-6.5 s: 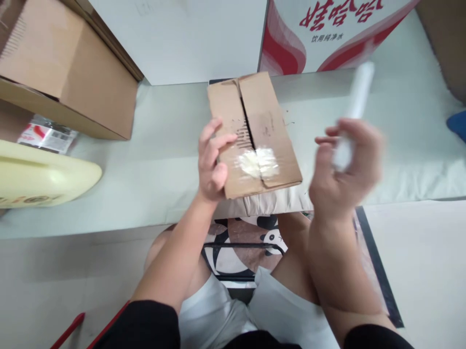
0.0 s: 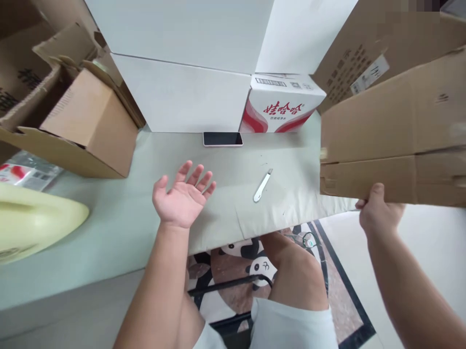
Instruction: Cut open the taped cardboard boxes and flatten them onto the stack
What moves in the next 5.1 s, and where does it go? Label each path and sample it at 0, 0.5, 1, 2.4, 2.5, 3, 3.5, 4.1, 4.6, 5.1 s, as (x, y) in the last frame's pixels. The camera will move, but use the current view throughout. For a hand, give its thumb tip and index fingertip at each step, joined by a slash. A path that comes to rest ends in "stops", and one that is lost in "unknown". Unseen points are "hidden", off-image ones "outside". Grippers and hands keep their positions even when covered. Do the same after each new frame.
small brown cardboard box: (397, 136) (343, 130) (317, 127) stops
small brown cardboard box: (84, 126) (84, 126) (84, 126) (216, 176) (224, 189) (226, 228) (229, 215) (227, 214) (202, 204) (241, 179)
left hand: (166, 171)/(186, 164) (186, 166)/(201, 163) (182, 164)/(199, 162) outside/(33, 265) (76, 198)/(83, 189) (181, 180)/(172, 151) (200, 172)/(190, 153) (212, 182)/(208, 170) (157, 172)/(170, 166) unknown

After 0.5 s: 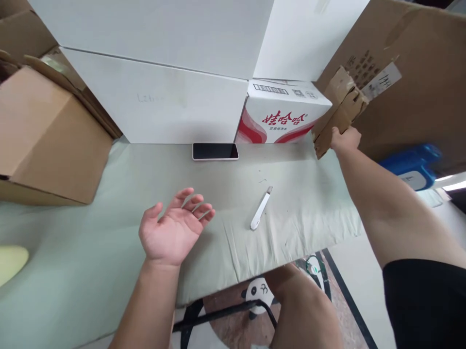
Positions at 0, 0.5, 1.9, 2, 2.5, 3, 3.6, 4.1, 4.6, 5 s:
small brown cardboard box: (361, 149) (324, 141) stops
small brown cardboard box: (51, 141) (51, 141) (208, 206) (218, 226) (218, 278) (222, 253) (218, 250) (189, 235) (236, 204) (229, 201)

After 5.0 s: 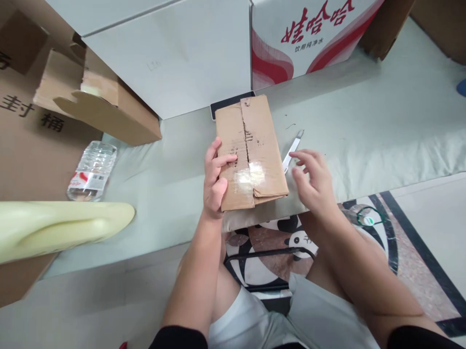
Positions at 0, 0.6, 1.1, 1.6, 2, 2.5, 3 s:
small brown cardboard box: (250, 152) (256, 151) (262, 152) (253, 155) (255, 156) (263, 154) (271, 150)
white utility knife: (293, 152) (309, 157) (384, 182) (334, 223) (328, 226) (364, 243) (316, 164)
left hand: (226, 181)/(235, 162) (233, 180)/(242, 159) (240, 182)/(253, 161) (244, 185)/(254, 162) (246, 185)/(254, 162) (247, 182)/(253, 160) (275, 206)/(253, 155)
right hand: (291, 172)/(284, 158) (314, 157)/(312, 147) (382, 184)/(360, 170) (303, 205)/(308, 211) (296, 205)/(299, 216) (318, 214)/(324, 230) (307, 163)/(308, 151)

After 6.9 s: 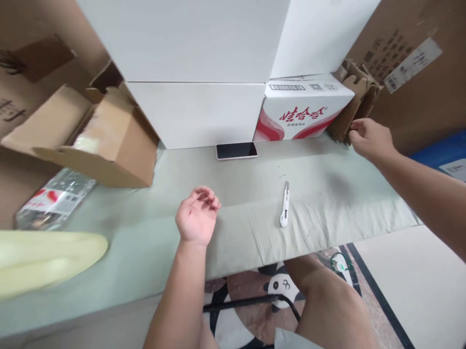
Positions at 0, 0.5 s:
left hand: (199, 193)/(206, 192) (145, 219)/(157, 224)
right hand: (349, 132)/(348, 127) (104, 186)/(98, 184)

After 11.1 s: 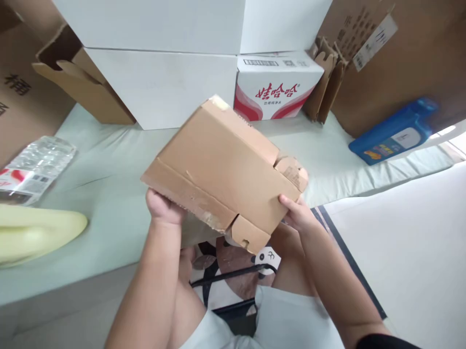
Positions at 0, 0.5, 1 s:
small brown cardboard box: (222, 174) (408, 51) (313, 86)
right hand: (283, 196)/(279, 192) (422, 99)/(428, 101) unknown

